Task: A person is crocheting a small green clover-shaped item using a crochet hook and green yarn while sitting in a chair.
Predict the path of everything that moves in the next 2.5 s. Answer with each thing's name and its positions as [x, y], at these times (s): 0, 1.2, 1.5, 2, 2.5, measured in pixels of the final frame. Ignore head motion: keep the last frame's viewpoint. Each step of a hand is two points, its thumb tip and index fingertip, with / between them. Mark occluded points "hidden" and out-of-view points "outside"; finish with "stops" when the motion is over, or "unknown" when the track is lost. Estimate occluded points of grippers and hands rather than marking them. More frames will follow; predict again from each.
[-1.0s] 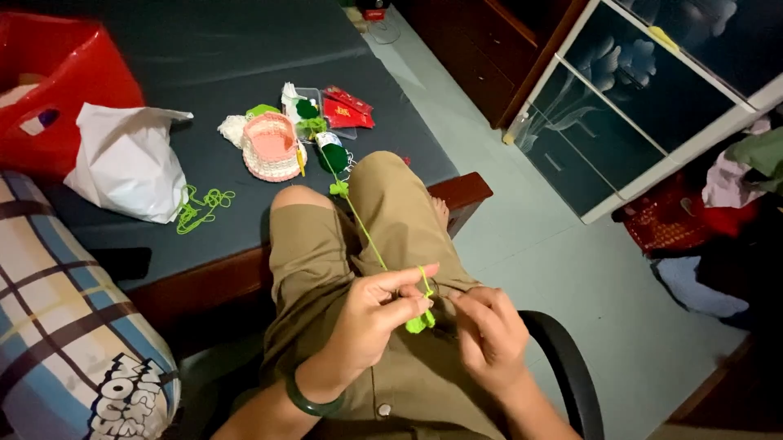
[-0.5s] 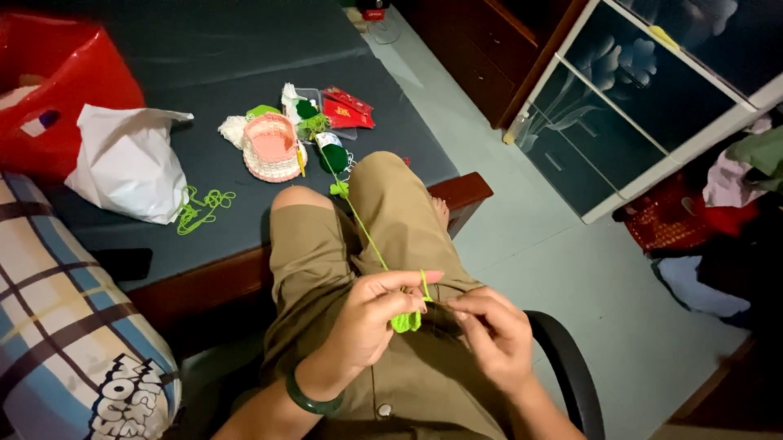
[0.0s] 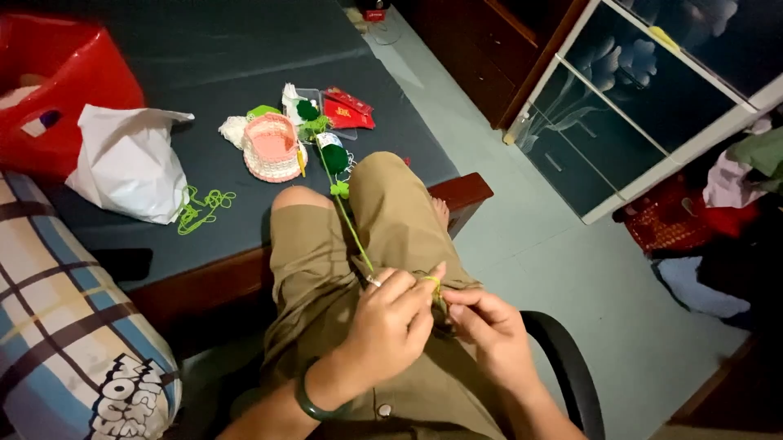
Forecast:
small green crocheted clover: hidden [399, 323] [398, 320] [430, 315] [435, 306]
left hand: [423, 295]/[445, 271] [406, 300]/[436, 298] [407, 305]/[435, 304] [434, 301]/[443, 305] [430, 294]/[430, 306]
right hand: [455, 310]/[445, 298] [478, 307]/[452, 298] [462, 311]/[448, 309] [464, 305]/[448, 289] [453, 303]/[438, 294]

